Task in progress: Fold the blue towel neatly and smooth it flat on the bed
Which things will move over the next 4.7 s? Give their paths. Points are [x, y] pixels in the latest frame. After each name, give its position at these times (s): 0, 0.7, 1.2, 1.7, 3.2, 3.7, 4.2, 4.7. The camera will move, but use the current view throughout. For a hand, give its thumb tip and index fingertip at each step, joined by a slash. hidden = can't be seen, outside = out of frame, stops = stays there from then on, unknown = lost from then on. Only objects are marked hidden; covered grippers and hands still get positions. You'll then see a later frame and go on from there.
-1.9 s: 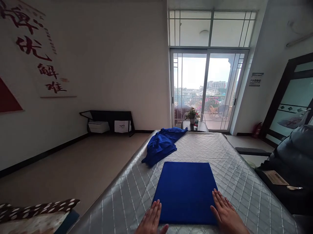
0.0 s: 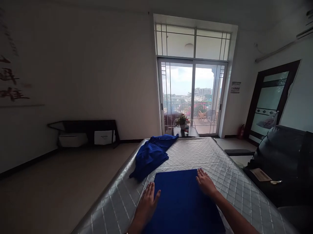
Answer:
left hand: [158, 192]/[154, 184] [160, 190]/[154, 182] [201, 177]/[196, 171] [166, 176]/[160, 171] [165, 178]/[160, 172] [166, 177]/[161, 171] [173, 171]/[171, 168] [187, 178]/[183, 172]

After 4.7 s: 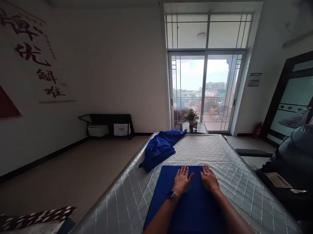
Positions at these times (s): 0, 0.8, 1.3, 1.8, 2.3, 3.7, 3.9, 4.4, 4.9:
left hand: [192, 175]/[188, 168] [173, 172]/[168, 166] [207, 180]/[204, 172] [179, 179]/[176, 171] [172, 179]/[169, 171] [175, 186]/[172, 176] [167, 187]/[163, 177] [169, 186]/[165, 176] [208, 214]/[205, 196]
right hand: [202, 173]/[203, 166] [202, 178]/[204, 170] [204, 183]/[203, 173] [202, 180]/[204, 172] [202, 181]/[204, 172] [204, 187]/[206, 177] [204, 187]/[206, 177] [207, 205]/[208, 192] [208, 211]/[208, 196]

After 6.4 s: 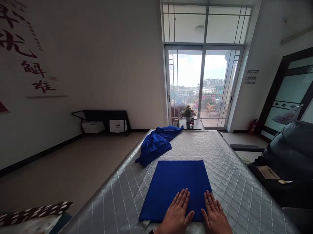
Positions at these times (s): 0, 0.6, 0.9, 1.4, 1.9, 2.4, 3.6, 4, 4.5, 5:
left hand: [191, 214]/[190, 193] [161, 213]/[155, 193] [157, 210]/[155, 194] [186, 194]/[184, 180] [187, 179]/[184, 170] [165, 176]/[160, 168] [166, 172]/[158, 166] [202, 169]/[198, 163] [179, 165]/[174, 160] [169, 166]/[164, 160]
right hand: [201, 210]/[204, 196] [202, 210]/[204, 196] [198, 190]/[200, 179] [199, 180]/[201, 171] [198, 179]/[201, 171] [199, 179]/[201, 171] [198, 167]/[199, 161] stops

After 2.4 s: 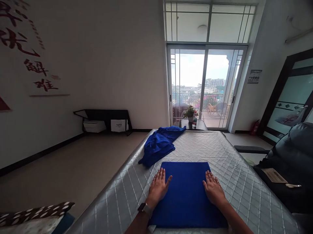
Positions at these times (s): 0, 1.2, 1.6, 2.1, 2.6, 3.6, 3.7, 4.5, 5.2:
left hand: [169, 178]/[164, 170] [171, 174]/[162, 168] [207, 172]/[203, 165] [183, 167]/[178, 162] [173, 168]/[167, 162] [171, 169]/[167, 162] [170, 169]/[165, 162] [197, 172]/[193, 165] [171, 173]/[166, 165]
right hand: [205, 183]/[206, 174] [203, 170]/[204, 163] [204, 172]/[203, 164] [203, 170]/[204, 163] [203, 171]/[204, 164] [203, 176]/[204, 168] stops

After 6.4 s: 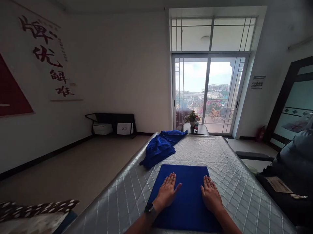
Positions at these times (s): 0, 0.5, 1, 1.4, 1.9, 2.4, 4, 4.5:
left hand: [183, 186]/[179, 176] [167, 186]/[164, 176] [168, 186]/[164, 176] [204, 210]/[203, 192] [166, 209]/[164, 191] [162, 212]/[158, 194] [175, 229]/[175, 205] [199, 195]/[196, 183]
right hand: [202, 188]/[204, 178] [203, 188]/[204, 178] [203, 205]/[205, 193] [203, 207]/[203, 194] [203, 206]/[205, 193] [204, 215]/[206, 201] [204, 207]/[205, 194] [202, 193]/[203, 183]

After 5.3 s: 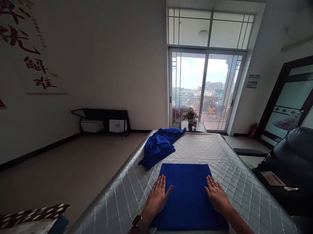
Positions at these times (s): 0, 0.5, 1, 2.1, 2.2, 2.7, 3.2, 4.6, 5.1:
left hand: [170, 187]/[164, 177] [168, 186]/[163, 175] [171, 185]/[164, 176] [172, 170]/[167, 163] [173, 170]/[167, 164] [173, 169]/[167, 163] [173, 170]/[167, 163] [200, 174]/[196, 167] [170, 172]/[165, 165]
right hand: [205, 187]/[206, 178] [202, 173]/[203, 166] stops

